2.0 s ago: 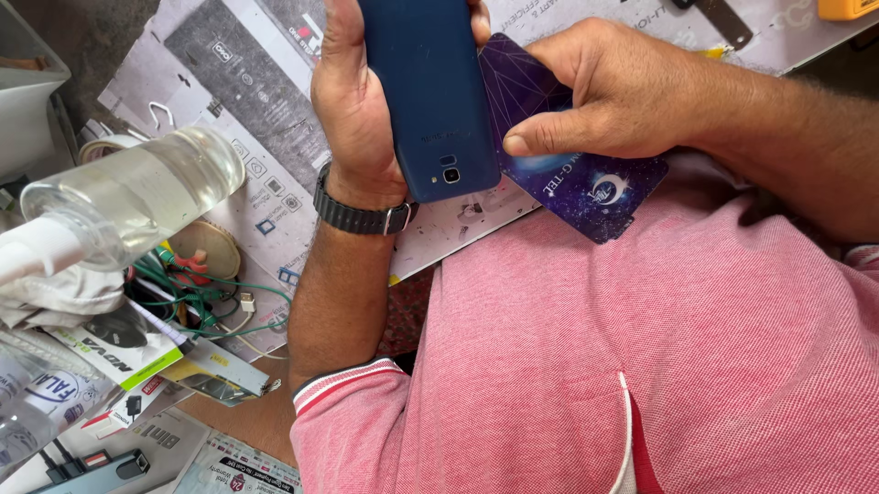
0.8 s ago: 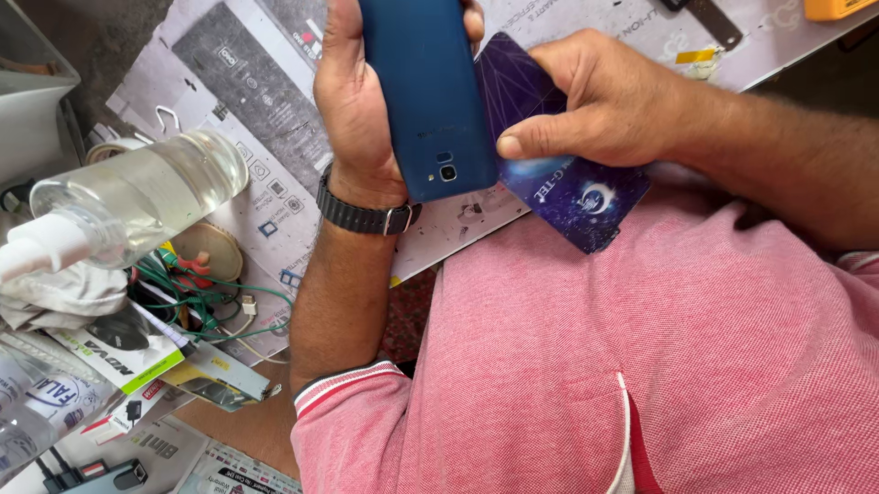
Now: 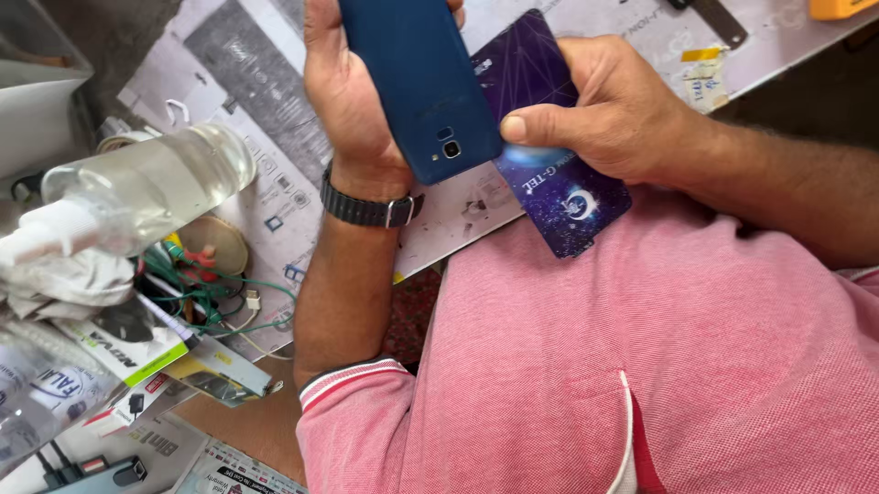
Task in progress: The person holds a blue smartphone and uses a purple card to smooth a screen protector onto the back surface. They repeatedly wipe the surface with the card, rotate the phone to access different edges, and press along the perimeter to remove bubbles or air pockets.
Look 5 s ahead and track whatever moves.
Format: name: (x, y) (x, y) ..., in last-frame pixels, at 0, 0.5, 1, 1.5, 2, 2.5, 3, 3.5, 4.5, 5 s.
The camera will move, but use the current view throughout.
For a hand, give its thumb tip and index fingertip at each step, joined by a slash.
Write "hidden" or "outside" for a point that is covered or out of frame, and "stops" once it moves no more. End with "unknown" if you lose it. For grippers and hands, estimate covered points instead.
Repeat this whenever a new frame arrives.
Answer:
blue smartphone: (418, 75) (395, 59) (405, 61) (388, 56) (374, 56) (375, 50) (374, 46) (378, 52) (370, 53) (366, 57)
purple card: (547, 134) (539, 116) (556, 112) (526, 107) (524, 99) (523, 94) (512, 95) (519, 95) (513, 104) (511, 103)
left hand: outside/(404, 0) outside outside (260, 16)/outside (237, 21)/outside (245, 25)/outside (248, 25)/outside (254, 18)/outside (242, 22)/outside (233, 17)/outside
right hand: (508, 128)/(494, 111) (515, 96)/(505, 75) (518, 99)/(510, 84) (511, 82)/(495, 65) (512, 87)/(499, 55) (495, 88)/(471, 53) (493, 91)/(478, 46) (498, 94)/(475, 60) (490, 101)/(472, 57) (488, 103)/(465, 47)

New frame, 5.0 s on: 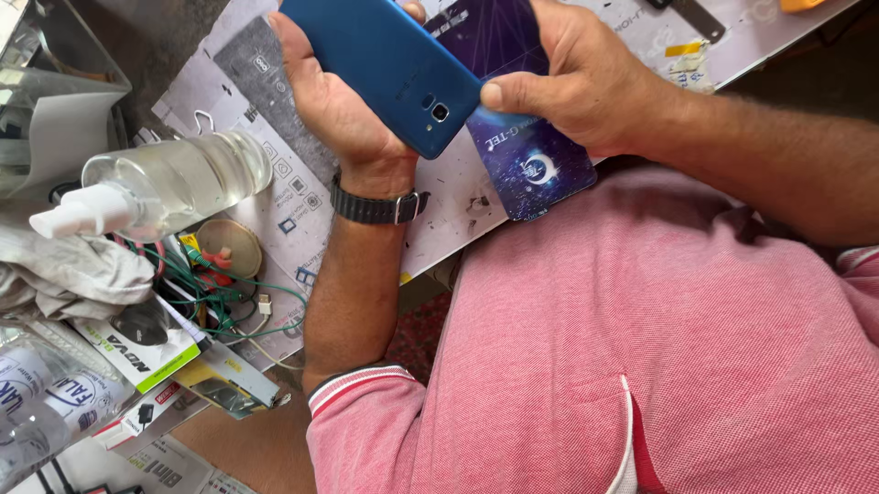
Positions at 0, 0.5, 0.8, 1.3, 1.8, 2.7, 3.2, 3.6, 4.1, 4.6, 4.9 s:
blue smartphone: (380, 62) (369, 61) (363, 56) (373, 53) (380, 53) (360, 40) (368, 54) (360, 55) (372, 62) (384, 66) (375, 55)
purple card: (508, 99) (501, 99) (496, 101) (500, 102) (501, 94) (497, 84) (493, 83) (492, 86) (491, 91) (514, 98) (516, 102)
left hand: (269, 24)/(350, 0) (256, 26)/outside (251, 29)/outside (264, 22)/outside (276, 20)/outside (249, 29)/outside (258, 30)/outside (253, 31)/outside (256, 30)/(325, 0) (261, 31)/(347, 0) (246, 37)/outside
right hand: (488, 97)/(468, 51) (483, 95)/(461, 58) (476, 84)/(478, 47) (478, 88)/(483, 47) (480, 87)/(467, 50) (486, 60)/(470, 31) (472, 58)/(448, 25) (477, 62)/(473, 12) (471, 67)/(458, 28) (487, 86)/(466, 58) (492, 74)/(470, 46)

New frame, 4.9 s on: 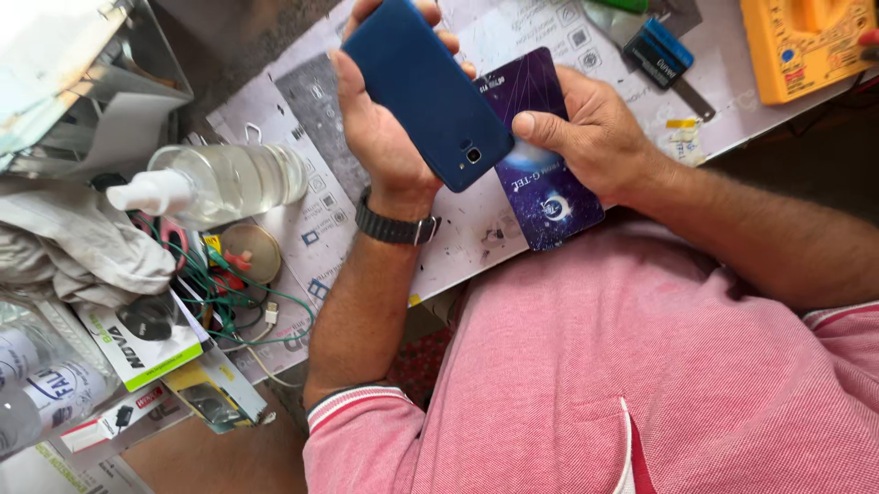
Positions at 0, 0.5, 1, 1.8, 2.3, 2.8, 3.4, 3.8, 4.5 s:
blue smartphone: (426, 93) (428, 95) (477, 124) (538, 117) (585, 130) (587, 130) (570, 108) (564, 106) (561, 107)
purple card: (537, 148) (527, 121) (541, 87) (600, 109) (669, 109) (656, 115) (643, 106) (633, 89) (629, 93)
left hand: (325, 62)/(384, 9) (326, 64)/(378, 11) (391, 69)/(459, 25) (519, 168)/(553, 83) (561, 204)/(594, 92) (590, 194)/(604, 85) (558, 165)/(572, 74) (561, 153)/(567, 72) (555, 160)/(567, 74)
right hand: (520, 122)/(503, 99) (514, 97)/(498, 70) (521, 69)/(511, 32) (604, 119)/(624, 99) (645, 122)/(667, 95) (689, 109)/(680, 89) (660, 102)/(648, 88) (629, 127)/(628, 86) (617, 139)/(630, 104)

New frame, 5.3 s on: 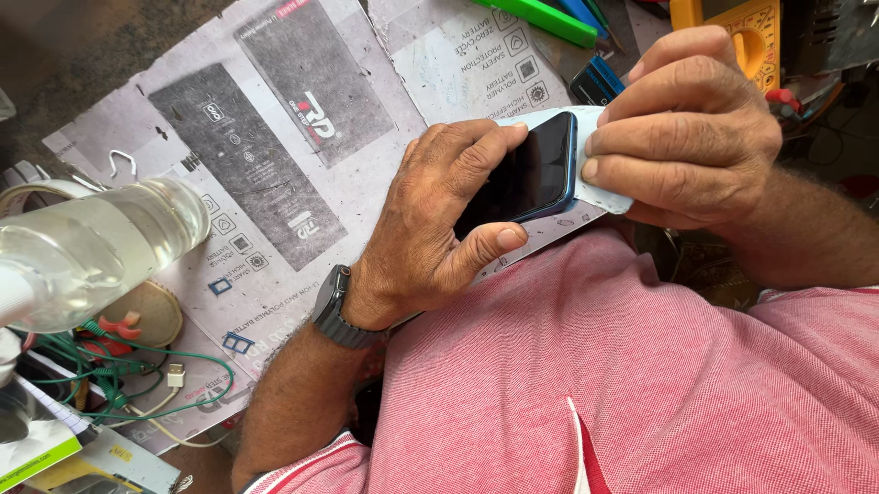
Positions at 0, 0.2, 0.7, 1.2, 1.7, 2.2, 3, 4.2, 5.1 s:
blue smartphone: (515, 178) (513, 176) (529, 187) (483, 215) (452, 244) (407, 170) (386, 176) (342, 170) (324, 164)
purple card: (582, 156) (583, 156) (595, 148) (554, 135) (501, 186) (491, 141) (479, 191) (470, 184) (465, 192)
left hand: (524, 245)/(511, 136) (523, 251)/(498, 128) (488, 255)/(514, 145) (423, 192)/(498, 147) (392, 202)/(459, 162) (304, 104)/(387, 97) (295, 126)/(348, 118) (231, 137)/(306, 108) (212, 155)/(224, 99)
right hand: (570, 202)/(586, 172) (575, 198)/(589, 179) (627, 120)/(628, 109) (548, 145)/(535, 87) (491, 184)/(476, 138) (463, 107)/(477, 129) (449, 173)/(433, 157) (458, 172)/(463, 137) (460, 188)/(459, 154)

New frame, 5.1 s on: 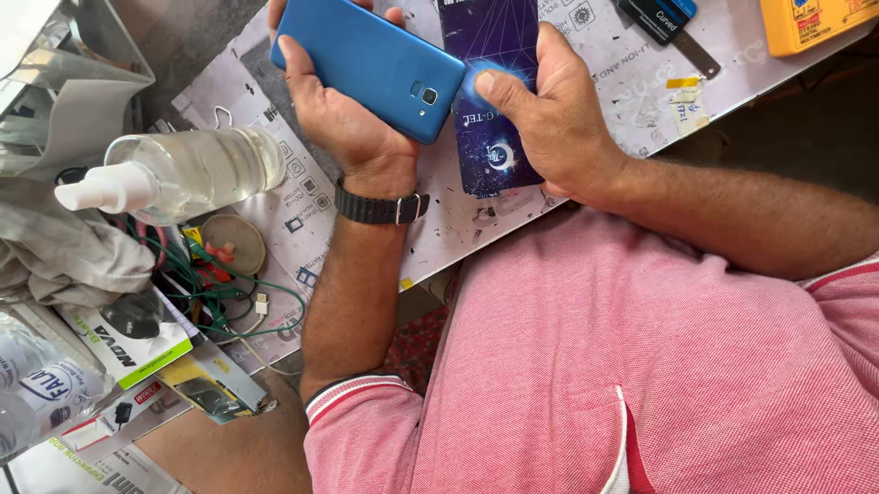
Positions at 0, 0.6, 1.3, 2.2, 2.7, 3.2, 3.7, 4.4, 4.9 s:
blue smartphone: (368, 62) (414, 117) (424, 161) (437, 160) (455, 148) (472, 151) stops
purple card: (490, 85) (541, 97) (525, 119) (519, 121) (527, 112) (545, 113) (559, 127) (555, 125) (562, 117)
left hand: (278, 44)/outside (368, 104)/(318, 76) (438, 189)/(392, 128) (451, 196)/(435, 122) (470, 175)/(450, 112) (477, 172)/(467, 108) (484, 174)/(475, 113) (487, 181)/(466, 116) (489, 182)/(466, 118)
right hand: (483, 78)/(486, 47) (520, 121)/(508, 79) (514, 147)/(498, 87) (505, 125)/(493, 93) (513, 126)/(516, 79) (529, 130)/(507, 80) (542, 142)/(522, 102) (538, 142)/(530, 105) (538, 138)/(513, 89)

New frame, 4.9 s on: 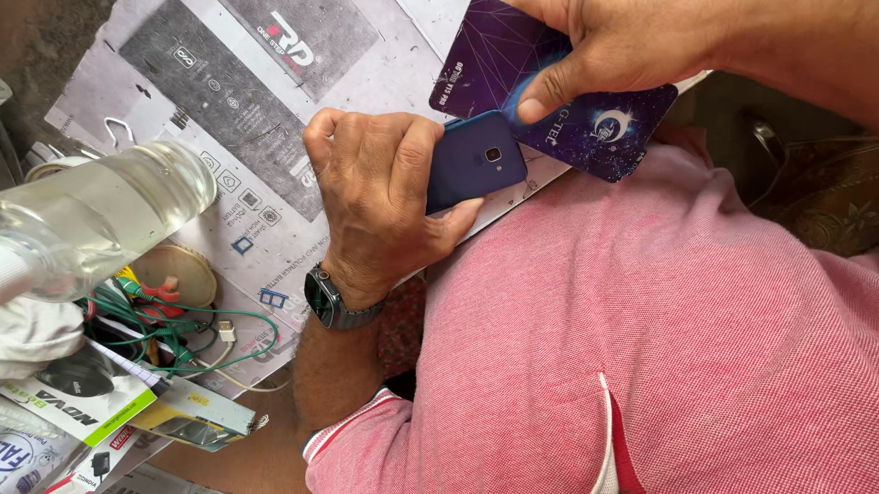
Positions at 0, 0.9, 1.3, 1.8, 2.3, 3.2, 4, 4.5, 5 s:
purple card: (549, 85) (554, 94) (554, 101) (556, 105) (552, 112) (547, 112) (536, 116) (534, 121) (524, 123)
right hand: (525, 120)/(483, 55) (531, 118)/(520, 47) (535, 130)/(504, 52) (526, 139)/(501, 79) (526, 141)/(491, 58) (516, 132)/(490, 63) (518, 136)/(499, 71) (522, 140)/(511, 71) (512, 135)/(487, 52)

